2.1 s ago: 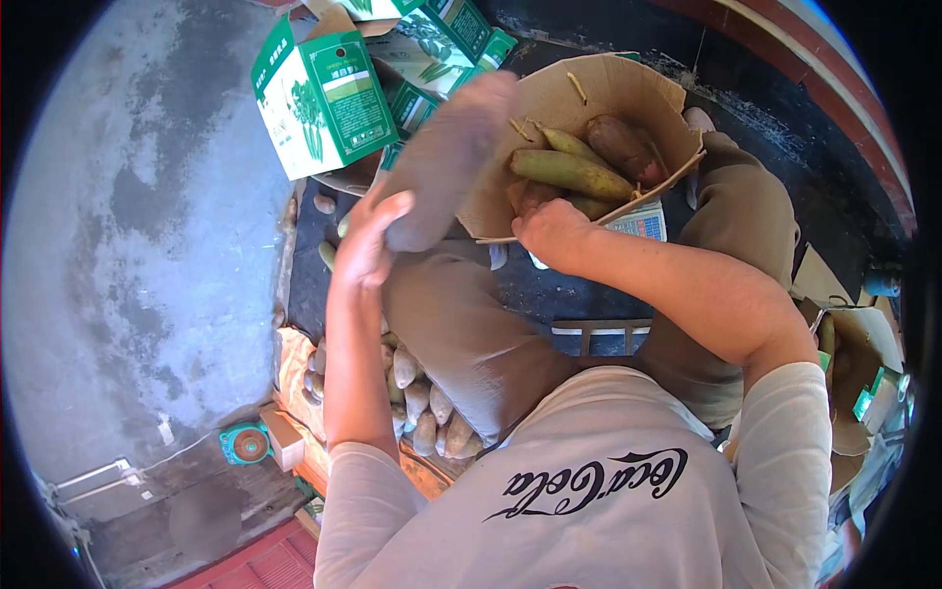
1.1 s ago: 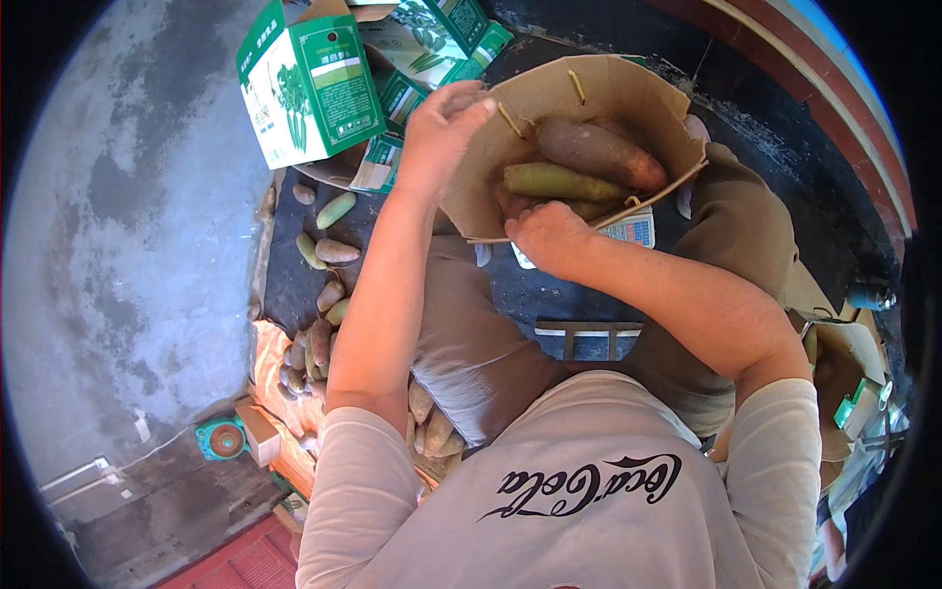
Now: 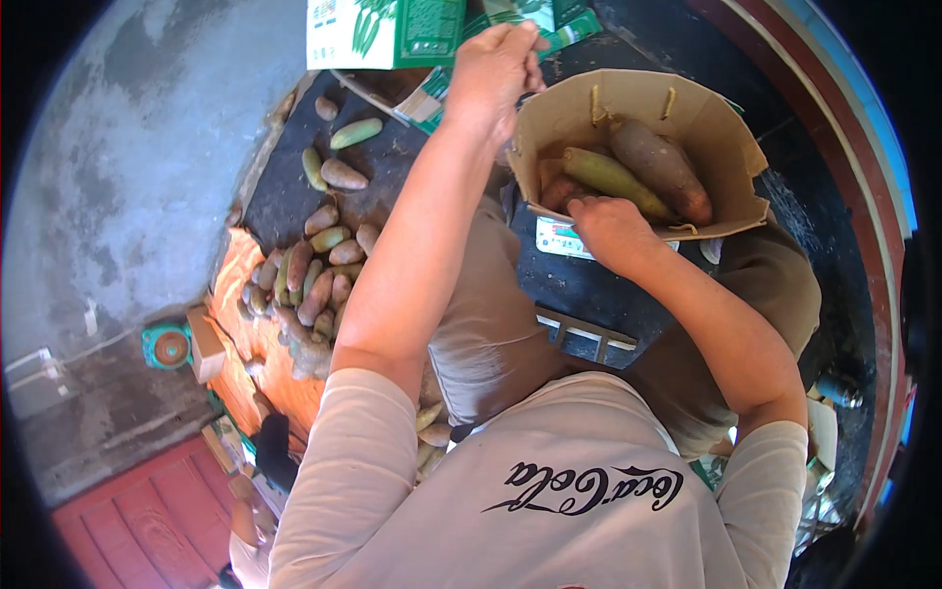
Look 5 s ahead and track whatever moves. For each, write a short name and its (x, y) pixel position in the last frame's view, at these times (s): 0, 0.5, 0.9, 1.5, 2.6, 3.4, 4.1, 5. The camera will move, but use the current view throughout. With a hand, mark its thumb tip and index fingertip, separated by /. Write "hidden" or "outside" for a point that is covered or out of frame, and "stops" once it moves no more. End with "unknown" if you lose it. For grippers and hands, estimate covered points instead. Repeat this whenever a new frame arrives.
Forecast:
short tan-brown radish: hidden hidden (362, 304) (362, 304) (377, 306) (355, 189) (560, 179) (560, 179)
left hand: (537, 26)/(550, 46) (349, 110)/(367, 143) (390, 293)/(397, 305) (394, 318)/(368, 312) (390, 315)/(372, 295) (327, 205)/(320, 196) (457, 112)/(440, 83) (436, 306)/(429, 297)

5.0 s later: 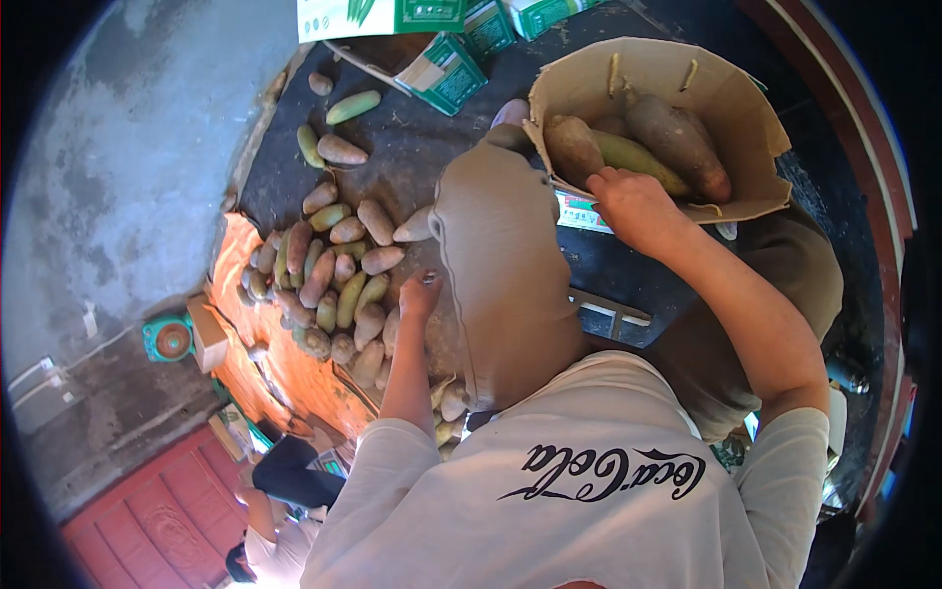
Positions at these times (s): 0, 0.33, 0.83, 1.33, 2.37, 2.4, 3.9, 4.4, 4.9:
left hand: (442, 284)/(435, 274) (465, 294)/(455, 283) (507, 322)/(490, 286) unknown
right hand: (608, 210)/(602, 195) (613, 211)/(607, 195) (617, 211)/(616, 199) (613, 214)/(606, 197) (643, 181)/(652, 162) (643, 182)/(652, 163) (656, 183)/(662, 162) stops

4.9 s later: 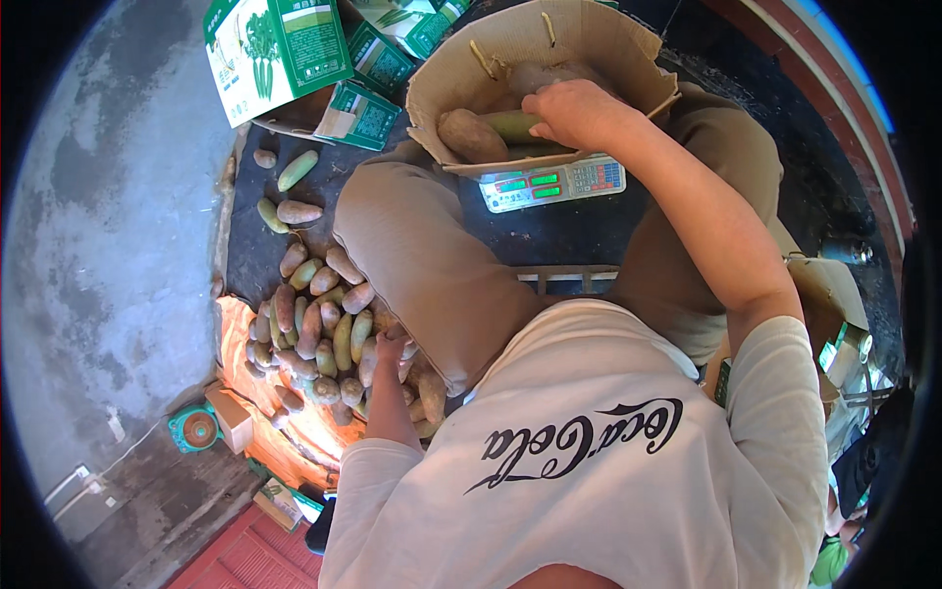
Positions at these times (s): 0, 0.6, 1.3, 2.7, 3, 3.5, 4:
green carton containing radishes: (827, 321) (827, 321) (827, 321) (789, 302) (792, 306) (806, 333) (794, 318)
left hand: (414, 334)/(392, 328) (420, 327)/(413, 327) (379, 289)/(371, 276) (327, 141)/(292, 120) (338, 134)/(311, 107) (351, 123)/(323, 97) (358, 126)/(331, 101)
right hand: (542, 132)/(541, 114) (556, 134)/(553, 118) (778, 189)/(781, 181) (714, 279)/(714, 274) (727, 287)/(725, 280) (763, 329)/(761, 323) (718, 362)/(719, 359)

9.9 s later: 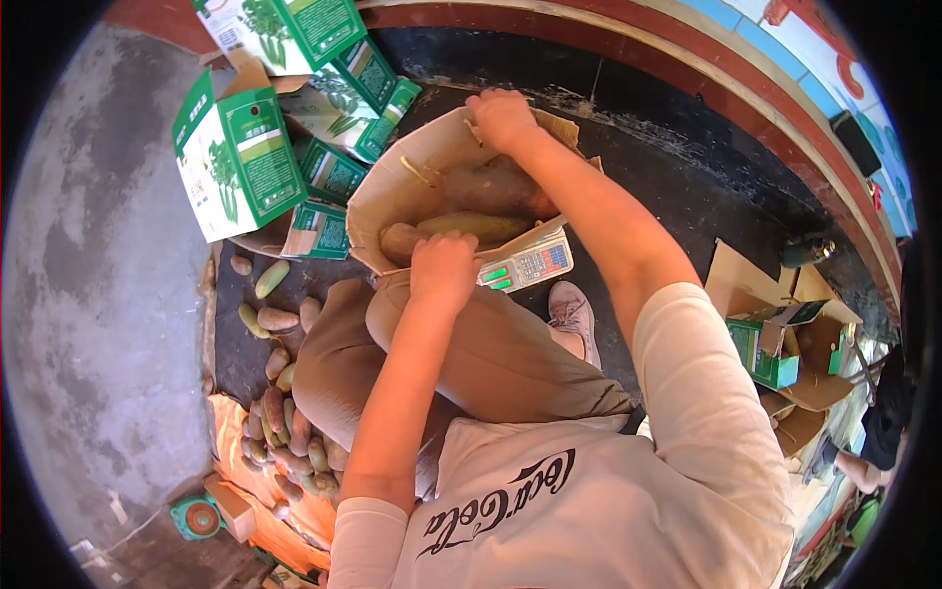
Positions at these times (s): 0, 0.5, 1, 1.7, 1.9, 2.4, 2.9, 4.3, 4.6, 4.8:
green-and-white carton with green flaps: hidden hidden hidden (706, 343) (706, 343) (706, 335) (706, 251) (714, 189) stops
left hand: (478, 265)/(468, 258) (477, 260)/(471, 256) (477, 259)/(473, 258) (491, 238)/(489, 238) (501, 237)/(496, 232) (503, 235)/(497, 231) (509, 236)/(500, 231) (512, 236)/(501, 230) unknown
right hand: (475, 125)/(474, 105) (482, 137)/(484, 130) (484, 146)/(488, 140) (674, 214)/(681, 191) (748, 263)/(764, 247) (691, 309)/(695, 299) (768, 245)/(770, 242) (750, 254)/(745, 238) (757, 265)/(754, 251) (749, 264)/(746, 250)

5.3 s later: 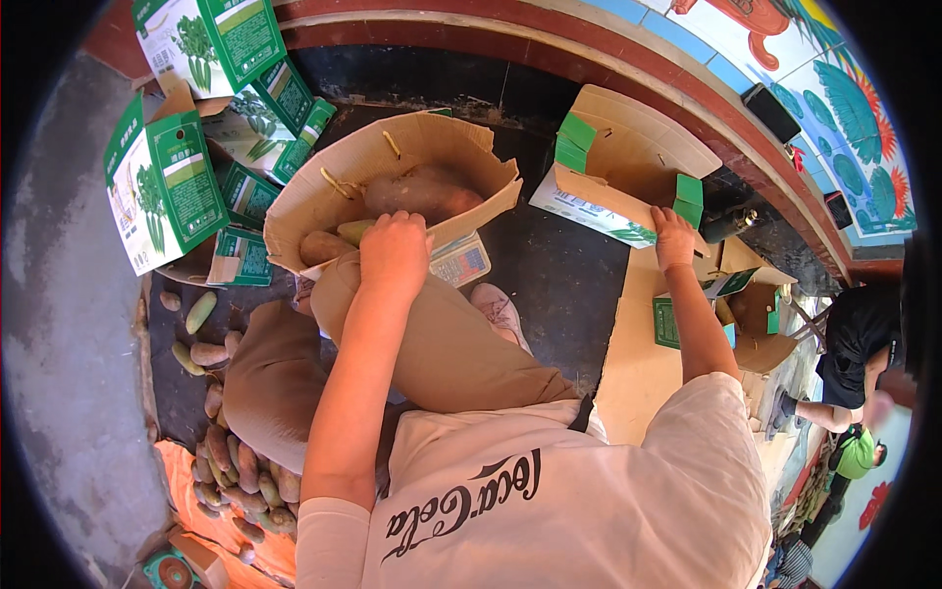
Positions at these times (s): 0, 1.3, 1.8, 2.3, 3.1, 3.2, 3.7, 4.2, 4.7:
worn cardboard box with torn rim: (391, 191) (393, 194) (378, 195) (362, 209) (334, 231) stops
printed carton with yellow cord handles: hidden (588, 338) (594, 317) (650, 334) (693, 147) (652, 84) (275, 90) (159, 358) (187, 405)
left hand: (429, 241)/(418, 236) (432, 241)/(419, 233) (442, 238)/(430, 229) (447, 235)/(435, 226) (496, 250)/(467, 205) (554, 302)/(490, 191) (409, 294)/(232, 274) (167, 434)/(154, 424) (201, 444)/(187, 443)
right hand: (662, 225)/(657, 211) (645, 312)/(674, 289) (610, 336)/(625, 295) (681, 295)/(682, 279) (829, 226)/(828, 205) (823, 198)/(818, 175) (631, 38)/outside (398, 575)/(295, 579) unknown

